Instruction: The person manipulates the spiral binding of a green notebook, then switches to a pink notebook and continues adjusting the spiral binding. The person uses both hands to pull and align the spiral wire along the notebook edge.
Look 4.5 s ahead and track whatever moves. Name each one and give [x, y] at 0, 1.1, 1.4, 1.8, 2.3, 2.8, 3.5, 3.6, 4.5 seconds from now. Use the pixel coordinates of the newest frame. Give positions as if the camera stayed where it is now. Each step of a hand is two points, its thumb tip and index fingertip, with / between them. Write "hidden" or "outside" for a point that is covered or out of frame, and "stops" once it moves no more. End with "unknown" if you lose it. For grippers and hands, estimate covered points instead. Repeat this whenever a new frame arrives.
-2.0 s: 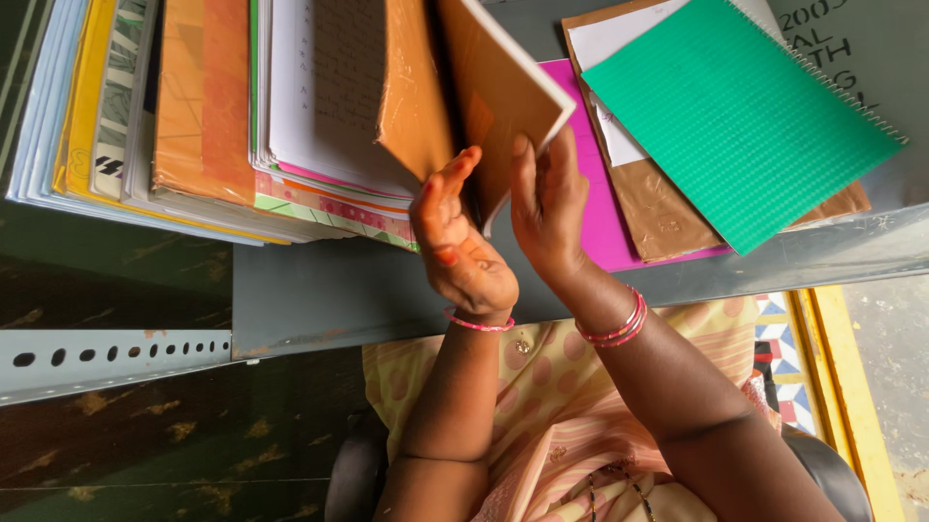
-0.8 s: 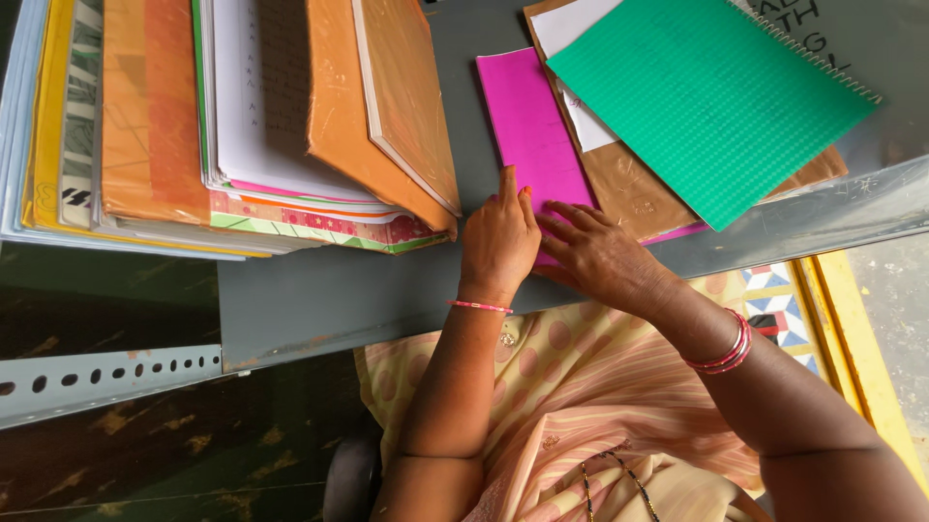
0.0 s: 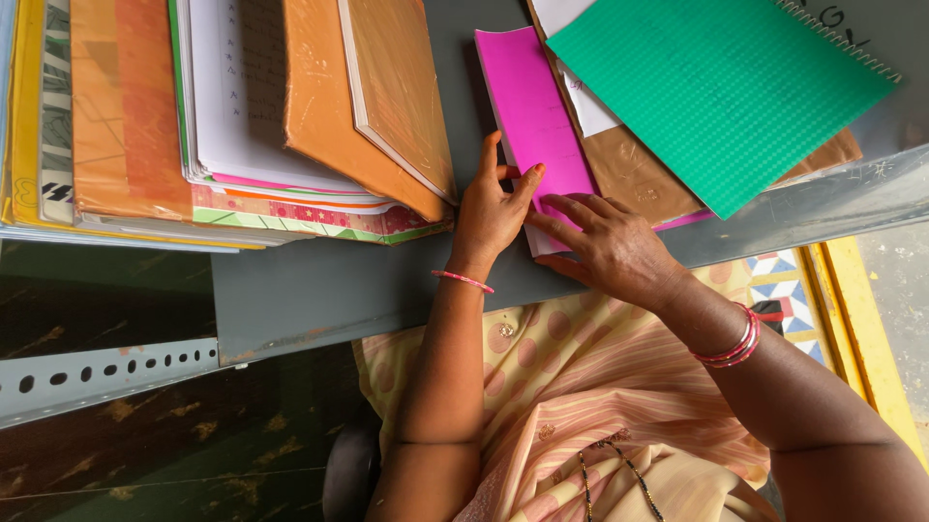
pink spiral notebook: [540, 130] [571, 134] [586, 156] [574, 147] [569, 152] [564, 167] hidden hidden [657, 94]
left hand: [544, 165]/[498, 128] [532, 145]/[482, 123] [523, 143]/[487, 122] [634, 233]/[567, 131] [562, 183]/[493, 111] [511, 172]/[432, 104] [468, 172]/[452, 111] [476, 145]/[476, 94] [577, 143]/[553, 91]
right hand: [543, 260]/[529, 216] [611, 182]/[610, 160] [694, 119]/[714, 82] [627, 146]/[634, 100] [659, 294]/[651, 240] [669, 257]/[675, 237] unknown

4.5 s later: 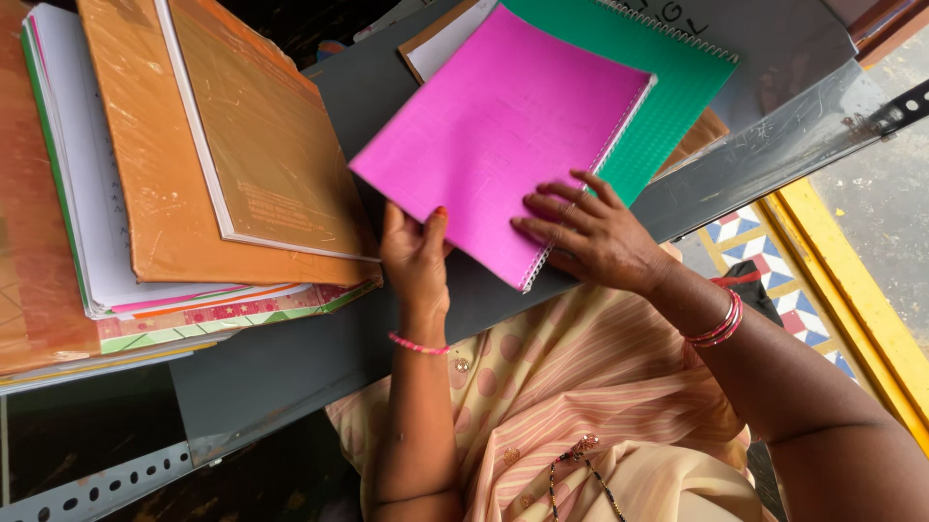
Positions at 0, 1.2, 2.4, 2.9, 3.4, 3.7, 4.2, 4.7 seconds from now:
pink spiral notebook: [504, 142] [497, 158] [534, 262] stops
left hand: [446, 204]/[412, 166] [438, 214]/[395, 172] [546, 318]/[536, 301] [536, 313]/[526, 298] [534, 313]/[529, 299] [536, 314]/[528, 300] [543, 322]/[538, 310] [542, 324]/[540, 310]
right hand: [546, 252]/[518, 222] [626, 196]/[583, 181] [557, 290]/[543, 271] [557, 289]/[541, 270] [551, 289]/[541, 272] [550, 302]/[543, 272] [555, 295]/[546, 285] [555, 312]/[556, 292]

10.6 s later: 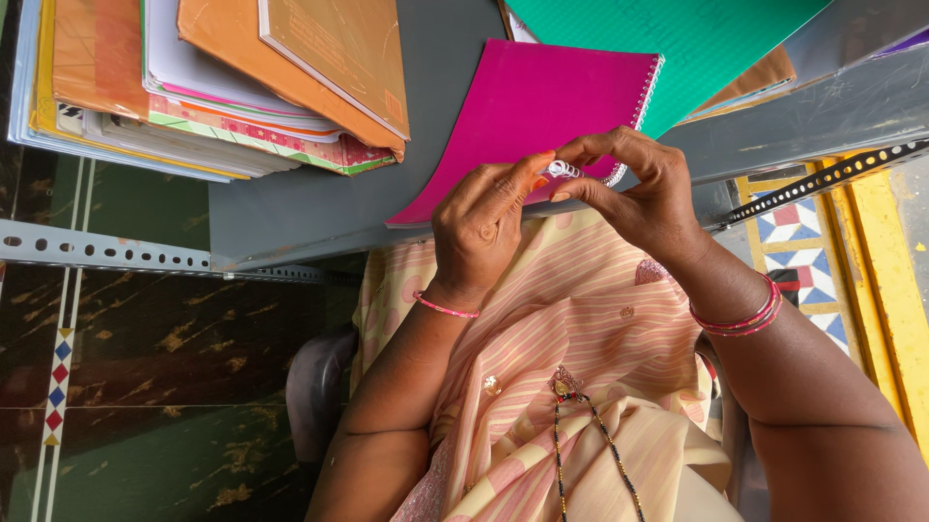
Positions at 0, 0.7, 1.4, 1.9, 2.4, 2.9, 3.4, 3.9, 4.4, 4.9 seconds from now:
left hand: [529, 181]/[545, 152] [535, 184]/[539, 159] [524, 188]/[538, 171] [526, 187]/[550, 163] [519, 184]/[546, 166] [524, 181]/[543, 160] [528, 184]/[546, 154] [535, 180]/[534, 139] stops
right hand: [554, 192]/[568, 154] [560, 189]/[563, 172] [554, 200]/[558, 178] [560, 200]/[565, 184] [551, 192]/[559, 170] [549, 191]/[559, 158] [556, 183]/[551, 165] stops

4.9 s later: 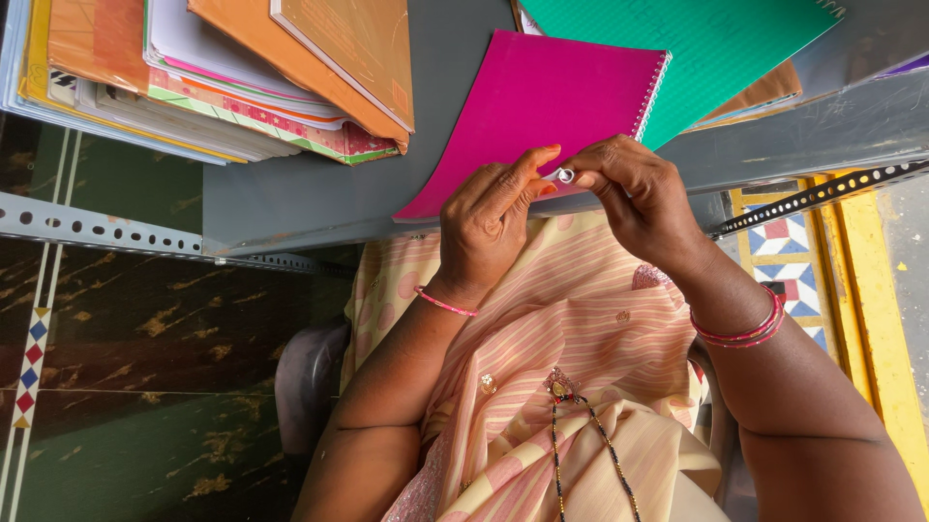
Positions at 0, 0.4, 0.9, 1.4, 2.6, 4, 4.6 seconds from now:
left hand: [545, 178]/[550, 141] [547, 180]/[551, 141] [544, 179]/[551, 140] [535, 169]/[538, 132] [542, 175]/[540, 160] stops
right hand: [572, 176]/[566, 165] [562, 189]/[571, 173] [561, 191]/[569, 175] [564, 182]/[563, 153] [568, 179]/[572, 155] [563, 175]/[556, 150] [562, 181]/[565, 153]

